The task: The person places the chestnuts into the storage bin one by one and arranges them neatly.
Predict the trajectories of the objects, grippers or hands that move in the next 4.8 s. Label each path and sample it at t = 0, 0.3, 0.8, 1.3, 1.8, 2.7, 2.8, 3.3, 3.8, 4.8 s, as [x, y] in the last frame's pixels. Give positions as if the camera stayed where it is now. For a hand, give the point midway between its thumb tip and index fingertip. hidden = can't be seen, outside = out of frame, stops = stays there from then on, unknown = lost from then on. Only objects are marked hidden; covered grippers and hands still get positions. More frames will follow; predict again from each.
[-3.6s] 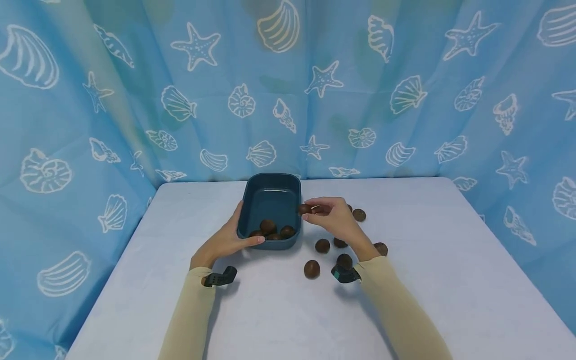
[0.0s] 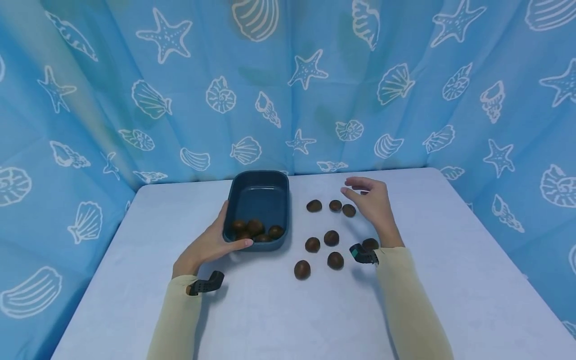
brown chestnut: [349, 210] [349, 210] [349, 210] [349, 210] [349, 209] [349, 206] [349, 205] [337, 195] [318, 186] [259, 193]
right hand: [345, 184] [355, 189] [358, 197] [353, 204] [351, 208] [352, 205] [351, 203] [341, 195] [323, 187] [265, 191]

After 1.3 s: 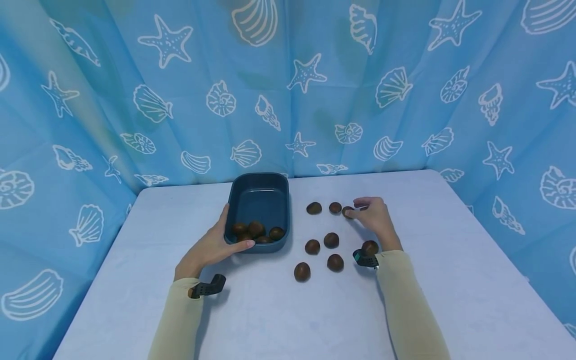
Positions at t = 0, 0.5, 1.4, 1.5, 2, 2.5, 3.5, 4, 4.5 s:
brown chestnut: [348, 212] [348, 211] [349, 208] [349, 207] [336, 197] [317, 188] [258, 195] [247, 204] [246, 214]
right hand: [353, 206] [351, 210] [351, 208] [351, 205] [341, 197] [322, 189] [265, 194] [253, 203] [252, 212]

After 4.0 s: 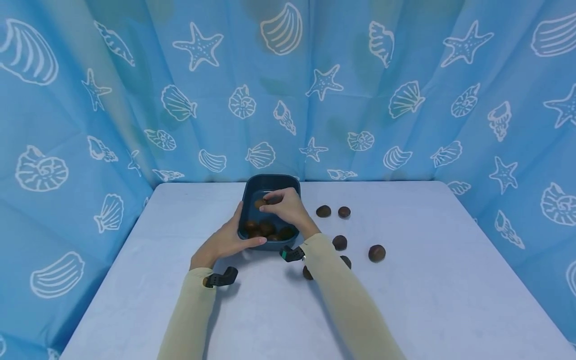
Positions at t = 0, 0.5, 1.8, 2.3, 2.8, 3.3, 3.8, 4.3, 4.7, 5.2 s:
brown chestnut: [261, 203] [259, 213] [260, 219] stops
brown chestnut: [323, 211] [323, 211] [323, 211] [323, 211] [323, 209] [317, 199] [301, 194] [295, 195] [289, 198] [281, 204]
right hand: [267, 203] [264, 211] [301, 187] [326, 200] [327, 209] [320, 200] [304, 195] [297, 195] [293, 197] [285, 204]

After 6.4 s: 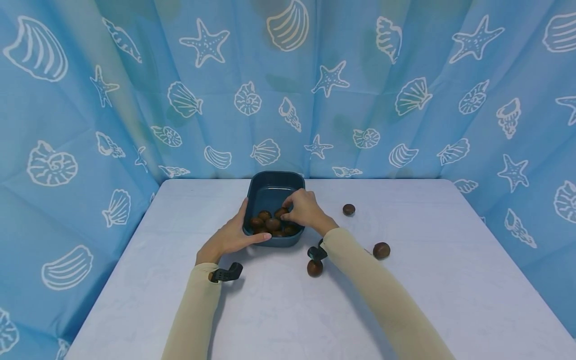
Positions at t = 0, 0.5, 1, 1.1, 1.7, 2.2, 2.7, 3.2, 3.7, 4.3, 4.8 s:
brown chestnut: [348, 209] [348, 209] [348, 209] [348, 209] [348, 209] [349, 210] [349, 208] [348, 209] [340, 204] [319, 202] [305, 196]
right hand: [286, 211] [289, 204] [334, 184] [342, 185] [357, 195] [354, 205] [351, 208] [349, 209] [342, 203] [322, 200] [308, 195]

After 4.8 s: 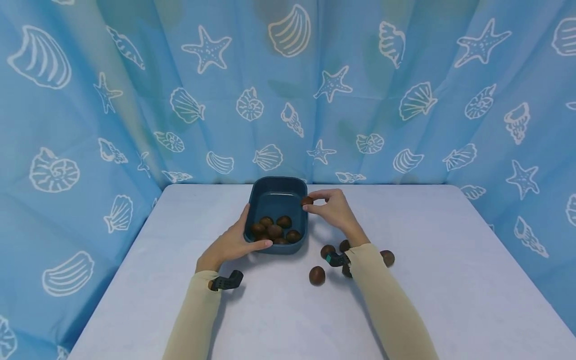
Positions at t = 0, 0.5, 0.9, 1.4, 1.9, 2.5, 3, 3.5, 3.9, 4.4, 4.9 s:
brown chestnut: [307, 202] [297, 201] [290, 203] [285, 208] [284, 211] stops
right hand: [310, 201] [299, 200] [293, 202] [288, 207] [288, 210] [302, 198] [332, 215] [348, 230] [349, 241] [348, 245] [344, 242]

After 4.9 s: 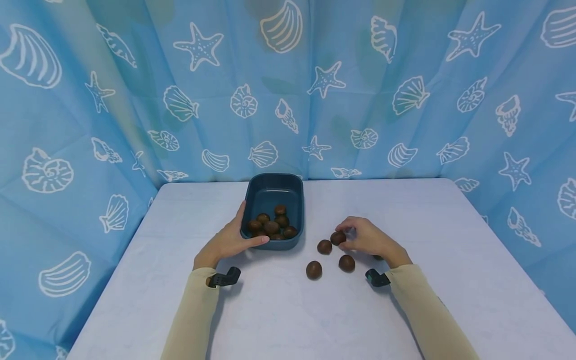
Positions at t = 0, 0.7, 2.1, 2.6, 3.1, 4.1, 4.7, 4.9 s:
brown chestnut: [338, 237] [335, 230] [294, 202] [291, 204] [289, 207] [288, 213] stops
right hand: [340, 237] [337, 230] [297, 201] [295, 204] [294, 207] [303, 197] [356, 206] [369, 215]

